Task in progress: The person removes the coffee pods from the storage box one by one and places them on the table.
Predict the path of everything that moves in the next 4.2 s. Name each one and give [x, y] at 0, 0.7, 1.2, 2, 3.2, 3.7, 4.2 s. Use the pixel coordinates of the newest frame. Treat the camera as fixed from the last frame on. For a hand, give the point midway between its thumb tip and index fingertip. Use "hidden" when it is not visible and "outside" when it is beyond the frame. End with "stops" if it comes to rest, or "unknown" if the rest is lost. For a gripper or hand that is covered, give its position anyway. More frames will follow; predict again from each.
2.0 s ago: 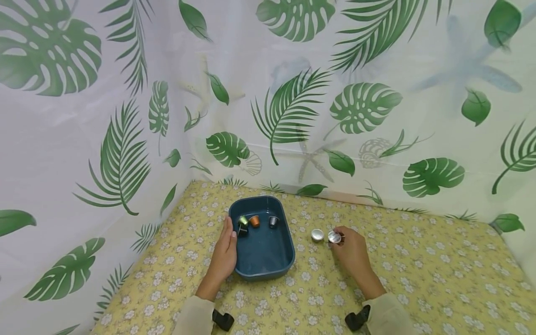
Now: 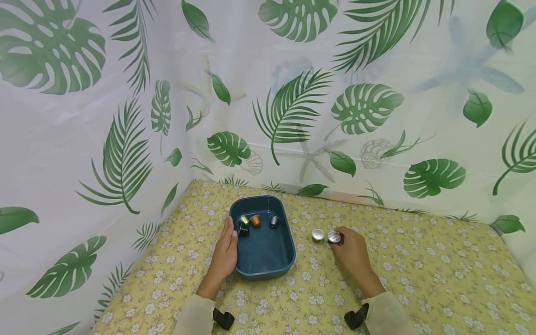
right hand: [336, 231] [344, 233] [337, 229] [309, 217] [276, 207] [265, 208] [256, 210]

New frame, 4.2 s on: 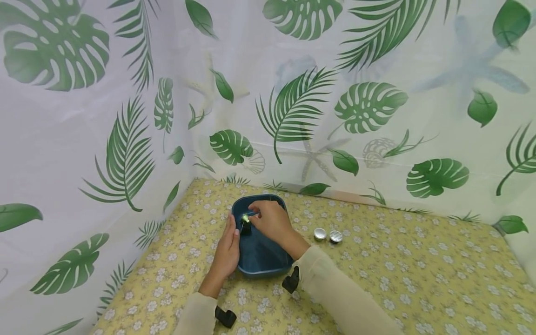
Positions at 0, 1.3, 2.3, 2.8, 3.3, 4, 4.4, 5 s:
dark brown coffee pod with silver lid: [245, 229] [245, 229] [244, 230] [243, 232] [248, 230] [255, 229] [261, 230] [270, 233]
right hand: [258, 209] [252, 220] [250, 227] [252, 231] [253, 226] [260, 225] [265, 227] [274, 229]

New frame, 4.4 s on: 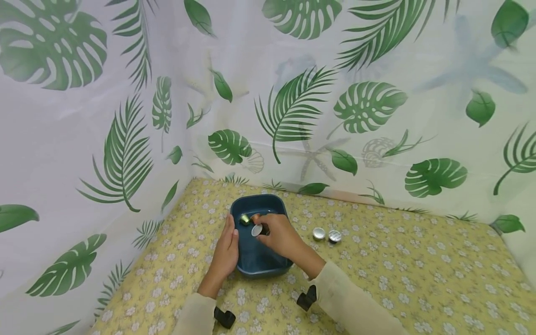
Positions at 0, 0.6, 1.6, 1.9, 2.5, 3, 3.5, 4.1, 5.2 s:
dark brown coffee pod with silver lid: [260, 230] [269, 233] [286, 239] [292, 242] [305, 245] [319, 248] [333, 248] [348, 245] [351, 241]
right hand: [264, 227] [273, 229] [288, 235] [294, 237] [307, 238] [320, 241] [333, 241] [347, 238] [351, 233]

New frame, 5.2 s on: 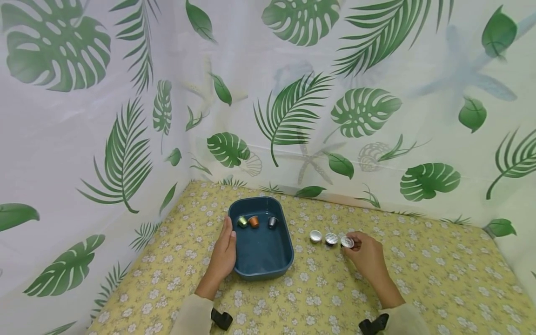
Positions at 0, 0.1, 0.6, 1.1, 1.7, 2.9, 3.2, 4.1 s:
right hand: [347, 236] [347, 235] [345, 234] [347, 234] [347, 235] [357, 236] [357, 235] [329, 221]

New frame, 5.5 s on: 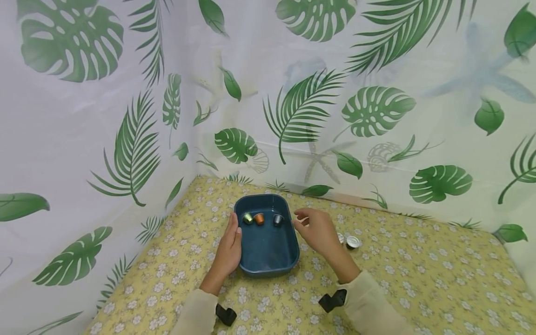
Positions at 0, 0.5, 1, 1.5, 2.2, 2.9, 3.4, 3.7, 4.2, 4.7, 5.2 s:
right hand: [299, 212] [287, 212] [278, 210] [274, 210] [270, 206] [269, 207] [268, 214] stops

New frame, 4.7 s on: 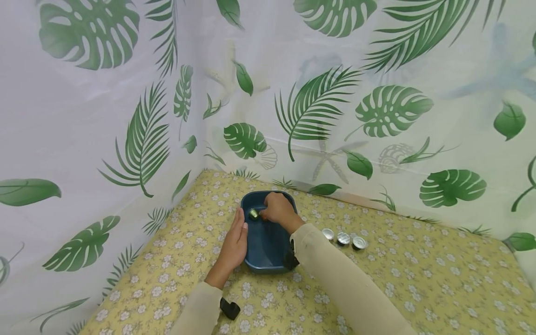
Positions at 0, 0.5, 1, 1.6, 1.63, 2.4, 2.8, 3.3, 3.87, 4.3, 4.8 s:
orange coffee pod: hidden hidden hidden hidden hidden [272, 206] [274, 205] [283, 209] [294, 211] [304, 215] [316, 223]
right hand: [273, 209] [274, 210] [274, 209] [276, 207] [276, 207] [281, 206] [281, 205] [288, 206] [298, 208] [307, 211] [317, 218]

